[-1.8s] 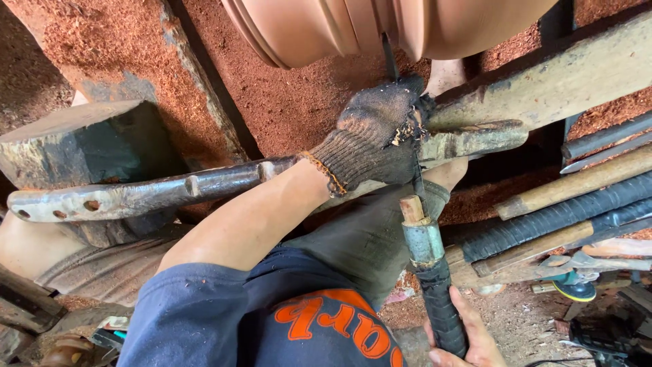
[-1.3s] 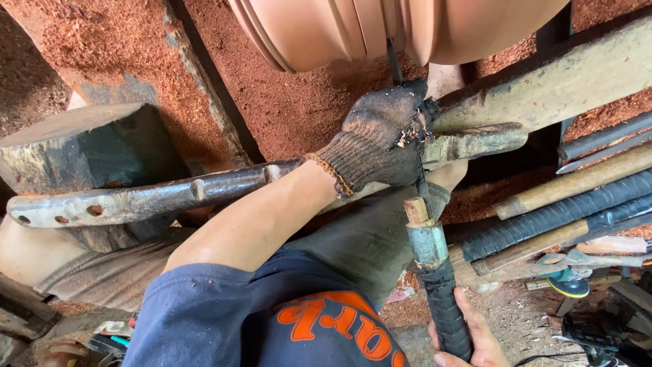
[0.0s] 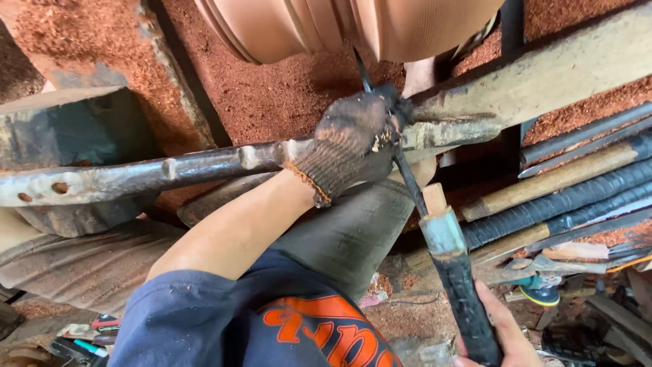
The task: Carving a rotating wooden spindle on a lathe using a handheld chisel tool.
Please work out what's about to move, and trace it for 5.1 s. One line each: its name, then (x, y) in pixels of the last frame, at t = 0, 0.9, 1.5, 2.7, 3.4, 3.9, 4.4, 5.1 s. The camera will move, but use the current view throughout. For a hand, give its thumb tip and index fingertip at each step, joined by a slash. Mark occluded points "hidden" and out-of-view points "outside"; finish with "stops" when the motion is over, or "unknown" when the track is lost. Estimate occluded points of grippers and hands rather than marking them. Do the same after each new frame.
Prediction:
long chisel with black-wrapped handle and metal collar: (443, 234) (436, 231) (439, 230) (466, 253) (589, 353) outside outside (456, 296)
left hand: (394, 128)/(387, 125) (394, 118)/(382, 116) (394, 122)/(381, 120) (382, 117)/(367, 91) (349, 46)/outside (335, 58)/outside (361, 74)/outside (374, 144)/(384, 123)
right hand: outside/(477, 298) (446, 350)/(466, 277) (452, 347)/(475, 279) (538, 345)/(557, 284) unknown

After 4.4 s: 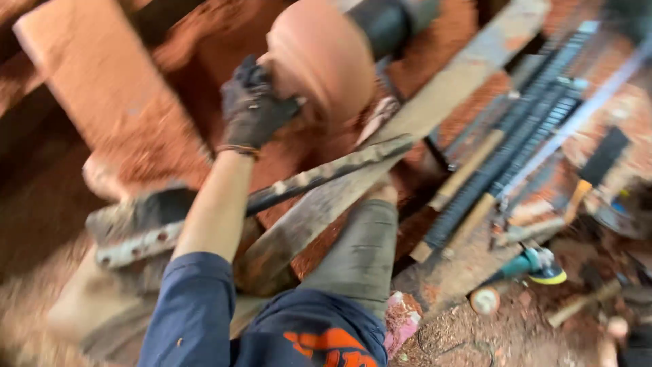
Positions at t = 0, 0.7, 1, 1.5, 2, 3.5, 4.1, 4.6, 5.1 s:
long chisel with black-wrapped handle and metal collar: (528, 235) (415, 216) (409, 205) (395, 180) (398, 179) (396, 186) (397, 185) (391, 181) (397, 185)
left hand: (302, 108)/(275, 73) (325, 144)/(328, 133) (343, 143)/(338, 140) (329, 128)/(325, 126) (333, 129)/(328, 128) (336, 129)/(335, 130) (337, 131)/(335, 129) (334, 126)/(332, 119) (339, 136)/(336, 134)
right hand: (641, 295)/(622, 262) (445, 262)/(435, 215) (433, 243)/(421, 196) (430, 224)/(413, 177) (441, 223)/(421, 177) (432, 228)/(415, 181) (436, 228)/(417, 180) (426, 224)/(409, 176) (432, 226)/(411, 177)

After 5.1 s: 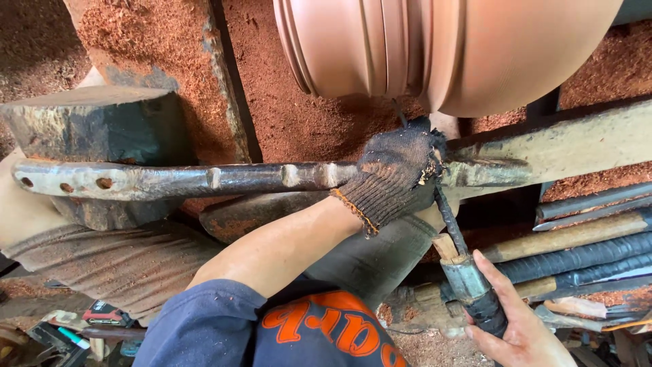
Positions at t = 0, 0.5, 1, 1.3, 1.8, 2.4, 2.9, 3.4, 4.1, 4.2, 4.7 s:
long chisel with black-wrapped handle and metal collar: (465, 278) (461, 277) (460, 279) (460, 279) (461, 277) (463, 281) (459, 303) (462, 305) (453, 285) (452, 280) (453, 279)
left hand: (431, 173)/(427, 165) (433, 167)/(430, 161) (435, 173)/(431, 159) (432, 174)/(431, 160) (431, 171)/(426, 161) (428, 153)/(426, 135) (388, 50)/outside (396, 76)/(371, 18) (428, 162)/(424, 151) stops
right hand: (468, 335)/(478, 259) (458, 330)/(471, 254) (457, 330)/(472, 256) (458, 333)/(473, 261) (463, 335)/(477, 266) (462, 337)/(479, 265) (489, 336)/(486, 303) (474, 336)/(479, 288) (459, 346)/(469, 281) (456, 340)/(465, 272) (459, 340)/(466, 273)

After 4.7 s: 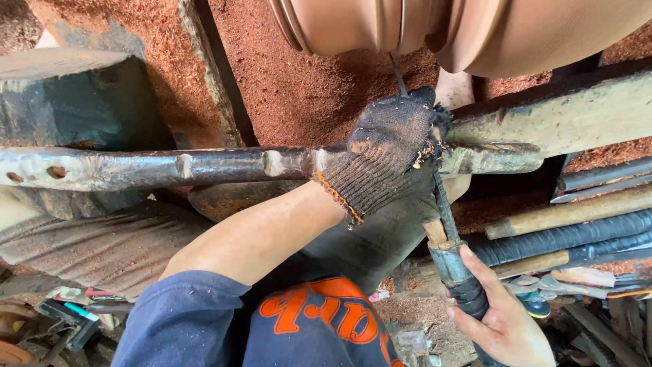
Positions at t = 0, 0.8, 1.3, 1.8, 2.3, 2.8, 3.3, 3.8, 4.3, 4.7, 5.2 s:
long chisel with black-wrapped handle and metal collar: (451, 262) (447, 262) (442, 263) (441, 266) (440, 269) stops
left hand: (434, 138)/(425, 127) (438, 134)/(428, 118) (438, 135)/(431, 118) (440, 138)/(434, 120) (440, 144)/(432, 129) (440, 147)/(432, 137) (443, 146)/(434, 133) (440, 142)/(432, 130) (439, 143)/(431, 129) (441, 144)/(432, 127) (446, 147)/(436, 129)
right hand: (454, 318)/(466, 253) (446, 315)/(462, 252) (439, 317)/(458, 254) (436, 318)/(455, 254) (434, 320)/(454, 257) stops

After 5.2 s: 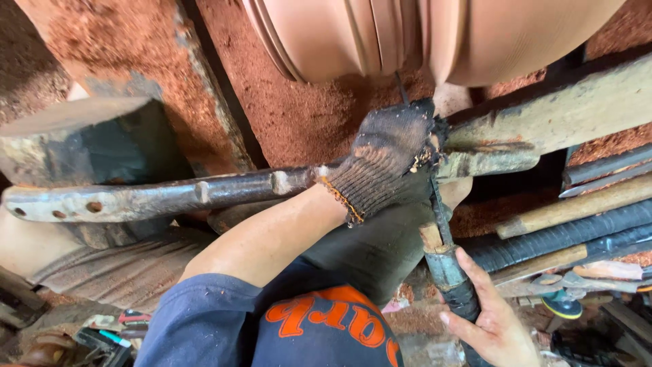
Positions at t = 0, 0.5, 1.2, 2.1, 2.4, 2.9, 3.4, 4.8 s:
long chisel with black-wrapped handle and metal collar: (444, 268) (451, 270) (486, 278) (478, 262) (476, 260) stops
left hand: (434, 147)/(423, 130) (403, 23)/outside (382, 55)/outside (428, 140)/(423, 125) (426, 138)/(424, 122) (426, 136)/(419, 120) (427, 138)/(417, 121) (421, 133)/(413, 115)
right hand: (444, 320)/(459, 255) (479, 312)/(476, 282) (509, 284)/(484, 278) (472, 332)/(506, 262) (469, 325)/(504, 259) (472, 320)/(509, 257) (473, 318)/(508, 256) (476, 316)/(510, 254)

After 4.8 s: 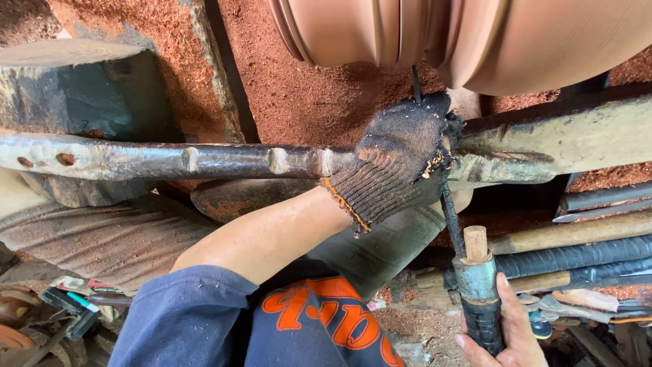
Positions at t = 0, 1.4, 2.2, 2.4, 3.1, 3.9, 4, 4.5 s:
long chisel with black-wrapped handle and metal collar: (476, 277) (477, 275) (485, 273) (477, 286) (445, 284) stops
left hand: (444, 144)/(438, 125) (422, 143)/(420, 130) (433, 157)/(426, 148) (432, 161)/(426, 151) (450, 158)/(451, 140) (442, 155)/(444, 139) stops
right hand: (461, 336)/(505, 279) (462, 330)/(505, 279) (473, 340)/(512, 275) (460, 351)/(500, 287) (413, 347)/(457, 285) (422, 350)/(465, 286) (423, 350)/(465, 286) (416, 347)/(459, 280)

